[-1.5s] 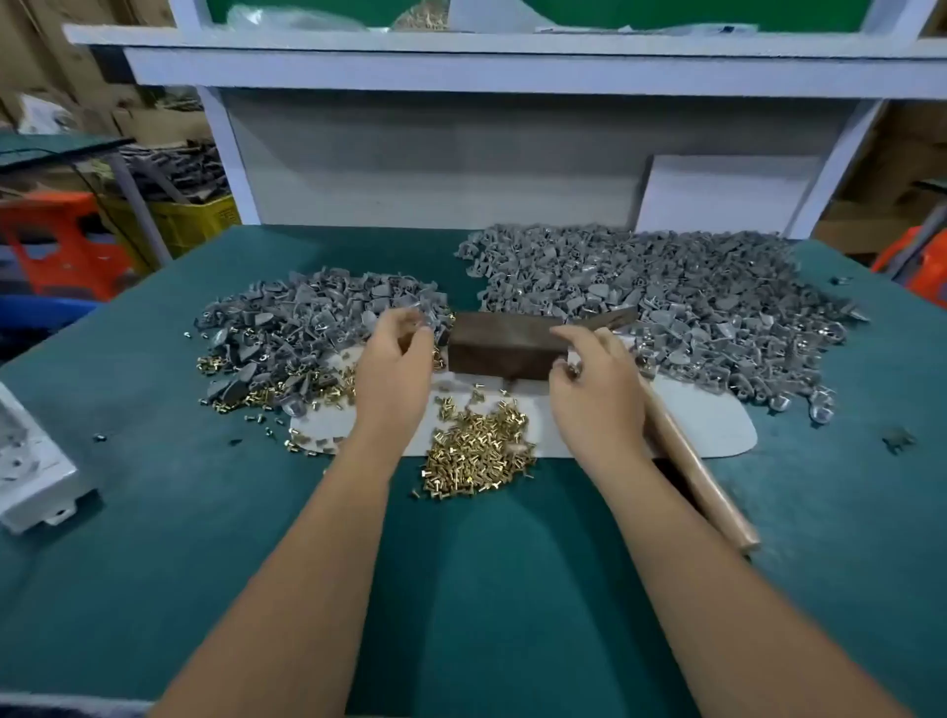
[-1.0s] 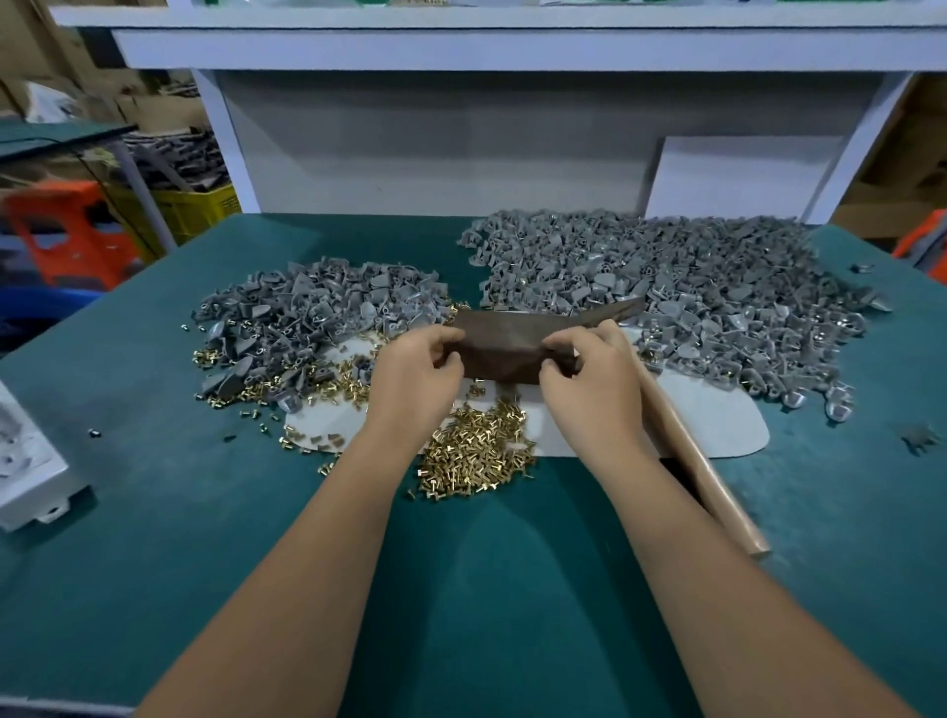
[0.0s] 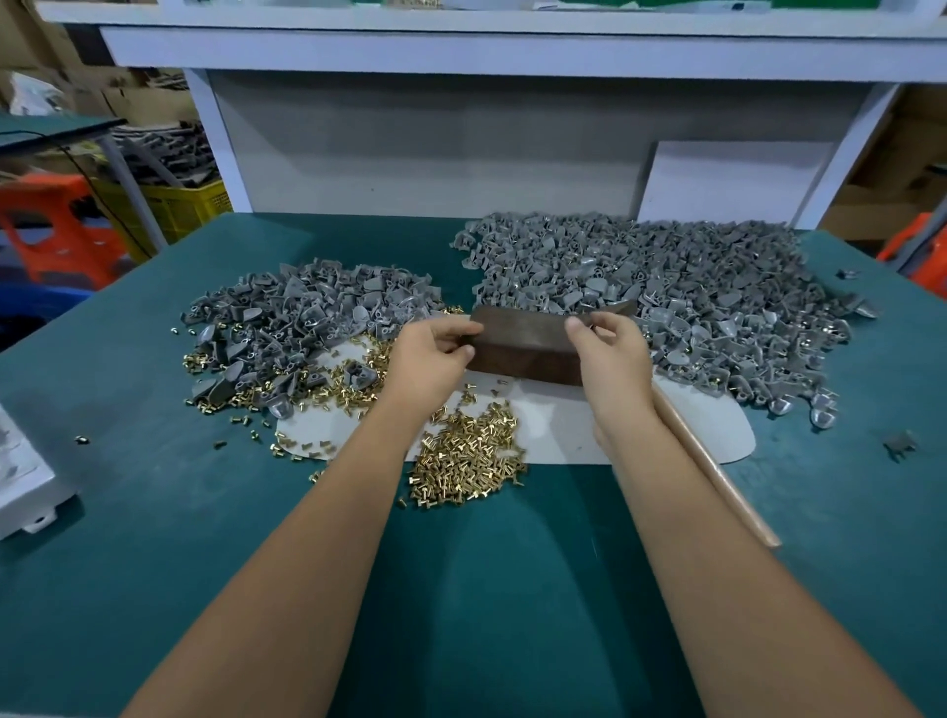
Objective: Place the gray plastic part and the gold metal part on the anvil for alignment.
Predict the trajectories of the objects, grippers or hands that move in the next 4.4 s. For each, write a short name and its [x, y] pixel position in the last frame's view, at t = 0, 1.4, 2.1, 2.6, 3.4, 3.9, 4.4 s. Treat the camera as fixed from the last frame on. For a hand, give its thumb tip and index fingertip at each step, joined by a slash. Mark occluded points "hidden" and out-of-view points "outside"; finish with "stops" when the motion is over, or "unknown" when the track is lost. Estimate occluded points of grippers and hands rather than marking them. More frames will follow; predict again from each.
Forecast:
dark metal anvil block: [525, 345] [474, 320] [502, 345] [505, 338] stops
left hand: [469, 351]/[485, 323] [508, 412]/[521, 395] [451, 360]/[465, 352] [446, 353]/[464, 340] [493, 371]/[500, 354] [436, 340]/[440, 333] [348, 317]/[350, 325]
right hand: [569, 320]/[582, 311] [527, 333]/[543, 309] [564, 328]/[556, 313] [509, 376]/[498, 370] [504, 354]/[495, 359] [463, 343]/[465, 314] [395, 363]/[378, 368]

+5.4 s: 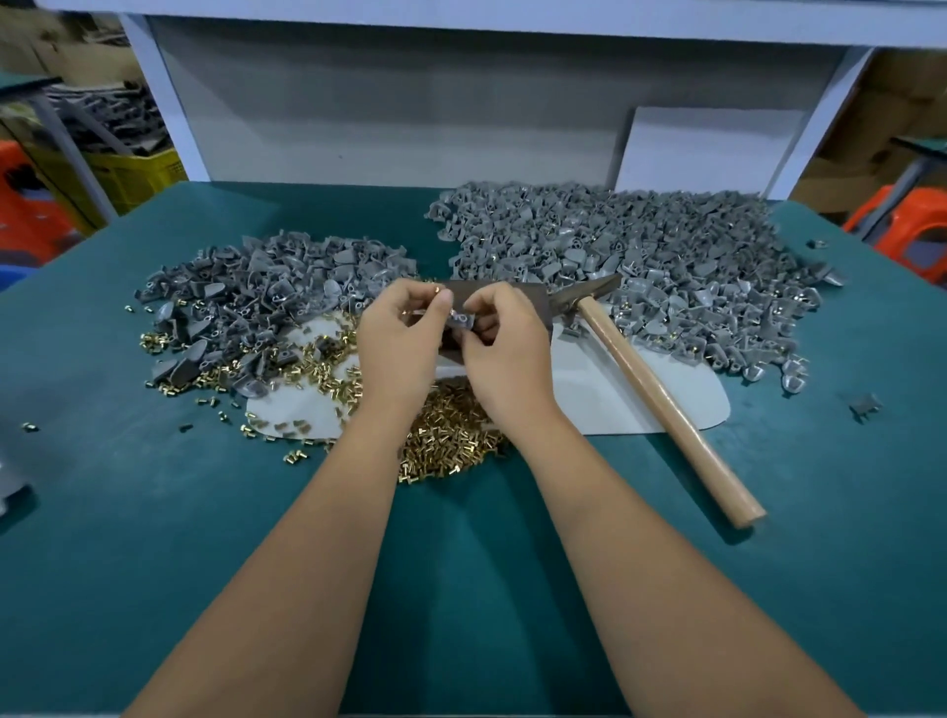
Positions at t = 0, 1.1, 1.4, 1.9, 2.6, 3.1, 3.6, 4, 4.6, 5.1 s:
small gold rivet: [440, 292] hidden hidden [490, 306] [466, 319] [468, 314] [469, 322] [474, 321] [468, 316] hidden
left hand: [443, 293]/[447, 294] [452, 331]/[463, 319] [457, 320]/[453, 289] [452, 328]/[459, 303] [463, 336]/[463, 311] [468, 332]/[466, 302] [465, 337]/[466, 312] [471, 338]/[471, 313] [465, 336]/[466, 313] [459, 341]/[466, 319]
right hand: [465, 333]/[464, 313] [462, 322]/[455, 325] [486, 324]/[490, 315] [487, 306]/[481, 292] [469, 320]/[461, 310] [473, 315]/[470, 313] [473, 326]/[463, 331] [477, 330]/[465, 332] [478, 313]/[465, 316] [471, 329]/[467, 334]

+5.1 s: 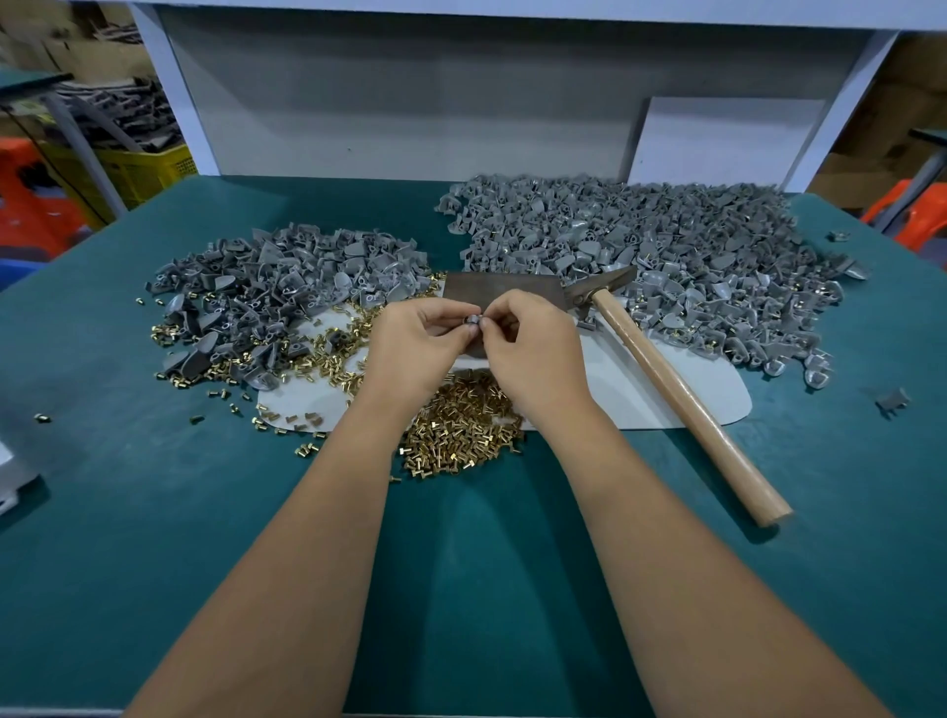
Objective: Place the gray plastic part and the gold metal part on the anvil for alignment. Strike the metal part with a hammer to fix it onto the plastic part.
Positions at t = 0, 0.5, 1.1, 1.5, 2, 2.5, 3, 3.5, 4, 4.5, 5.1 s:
dark metal anvil block: [500, 292] [500, 292] [503, 309] [505, 311] [498, 318] stops
wooden-handled hammer: [676, 391] [676, 391] [676, 391] [676, 391] [685, 397] [671, 331] [642, 328] [645, 336] [643, 347] [624, 350] [657, 346]
small gray plastic part: [475, 318] [480, 319] [473, 309] [475, 298] [479, 310] stops
left hand: [472, 333]/[480, 310] [478, 330]/[489, 313] [460, 313]/[463, 299] [459, 295]/[471, 291] [465, 298]/[467, 292] [465, 302]/[469, 298] [464, 301]/[464, 295] [466, 303]/[464, 296] [464, 301]/[464, 295] [463, 302]/[463, 296] [466, 305]/[470, 306]
right hand: [485, 320]/[481, 325] [497, 320]/[484, 325] [545, 292]/[545, 271] [541, 308]/[553, 291] [606, 315]/[626, 305] [633, 285]/[654, 279] [551, 288]/[529, 231] [559, 285]/[544, 223] [560, 293]/[544, 228] [552, 316]/[537, 255] [610, 299]/[615, 234]

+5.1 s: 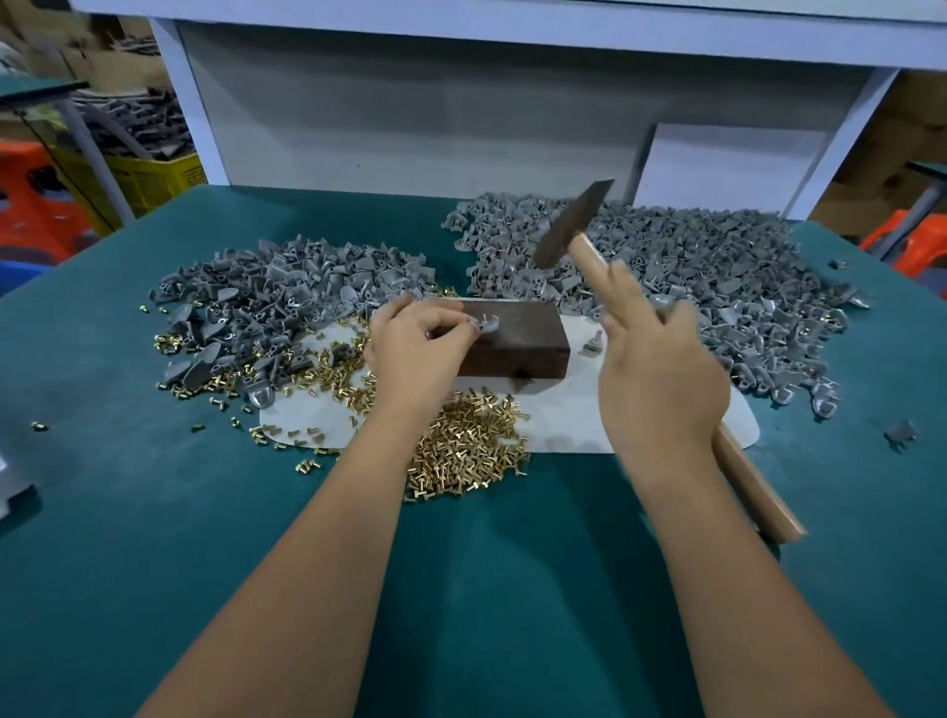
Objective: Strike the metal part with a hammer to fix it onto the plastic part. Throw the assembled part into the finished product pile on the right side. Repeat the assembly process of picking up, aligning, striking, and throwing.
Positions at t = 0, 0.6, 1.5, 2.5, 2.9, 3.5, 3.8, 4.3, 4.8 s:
wooden-handled hammer: [666, 370] [700, 432] stops
small gray plastic part: [487, 324] [494, 277] [524, 301] [592, 243] hidden hidden hidden hidden hidden
small gray plastic part: hidden hidden hidden hidden hidden hidden [406, 299] [470, 314] [465, 326]
small gold rivet: [487, 318] [500, 309] [524, 290] hidden hidden hidden hidden hidden hidden
left hand: [473, 323]/[478, 324] [478, 291]/[477, 272] [526, 314]/[519, 283] [469, 313]/[466, 299] [399, 283]/[418, 308] [340, 339]/[361, 315] [401, 310]/[394, 287] [466, 308]/[455, 316] [460, 317]/[450, 317]
right hand: [619, 321]/[625, 257] [586, 316]/[585, 293] [539, 291]/[527, 295] [593, 238]/[608, 232] [518, 269]/[521, 246] [418, 395]/[427, 388] [428, 397]/[424, 396] [429, 416]/[424, 420] [435, 404]/[433, 407]

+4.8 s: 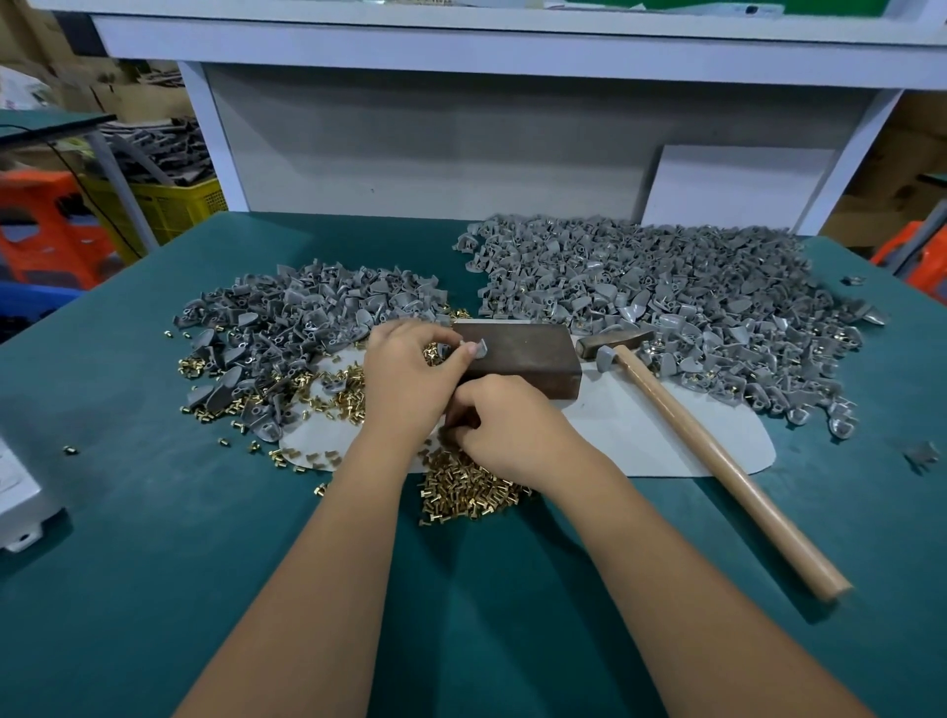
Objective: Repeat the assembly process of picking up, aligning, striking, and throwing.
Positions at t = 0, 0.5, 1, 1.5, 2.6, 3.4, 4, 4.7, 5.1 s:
small gray plastic part: [478, 349] [474, 351] [501, 356] stops
small gold rivet: hidden [483, 360] hidden hidden hidden hidden [507, 345] hidden hidden
left hand: [473, 340]/[463, 340] [458, 347]/[470, 315] [494, 357]/[486, 308] [492, 354]/[486, 315] [490, 354]/[470, 311] [489, 357]/[474, 321] [490, 350]/[478, 321] [490, 351]/[482, 319] [490, 356]/[488, 322]
right hand: [449, 427]/[447, 430] [486, 371]/[480, 368] [515, 347]/[500, 325] [519, 352]/[477, 303] [506, 341]/[503, 346] [508, 349]/[505, 354] [517, 336]/[506, 345] [504, 343]/[500, 353] [501, 341]/[500, 349]

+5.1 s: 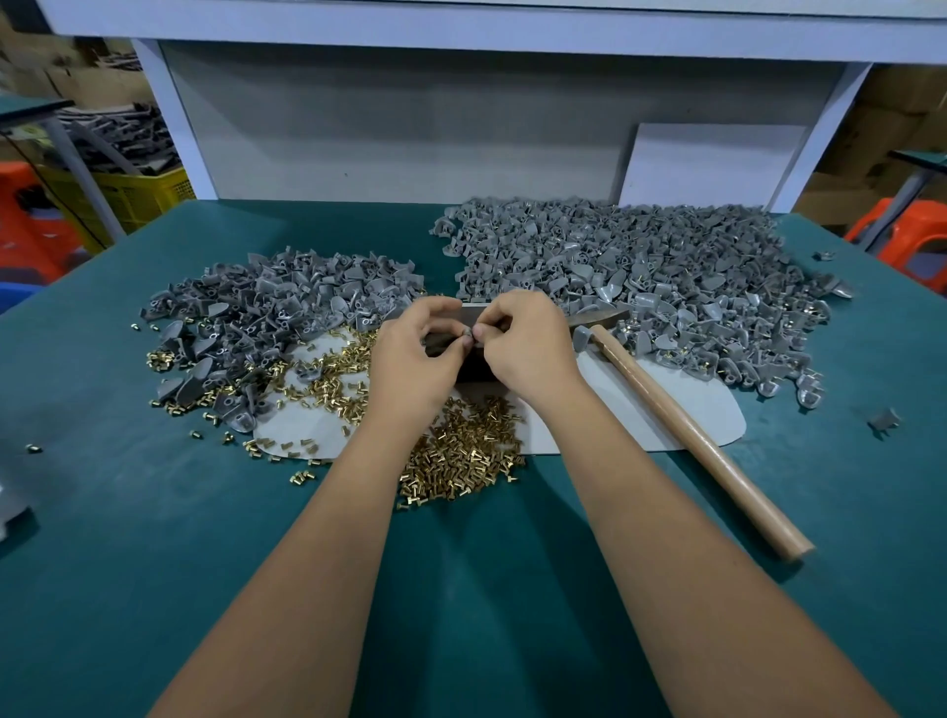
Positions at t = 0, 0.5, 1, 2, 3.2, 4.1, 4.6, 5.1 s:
wooden-handled hammer: [682, 426] [682, 426] [682, 426] [682, 426] [682, 426] [660, 357] [643, 337] [636, 345]
left hand: [466, 339]/[462, 304] [463, 331]/[451, 304] [465, 334]/[451, 301] [466, 334]/[458, 300] [463, 327]/[447, 296] [464, 326]/[466, 328] [464, 325]/[458, 322] [465, 328]/[457, 325]
right hand: [476, 323]/[475, 332] [496, 303]/[478, 320] [479, 325]/[473, 334] [481, 324]/[474, 334] [513, 301]/[493, 306] [574, 299]/[559, 243] [544, 283]/[506, 210] [541, 291]/[501, 217]

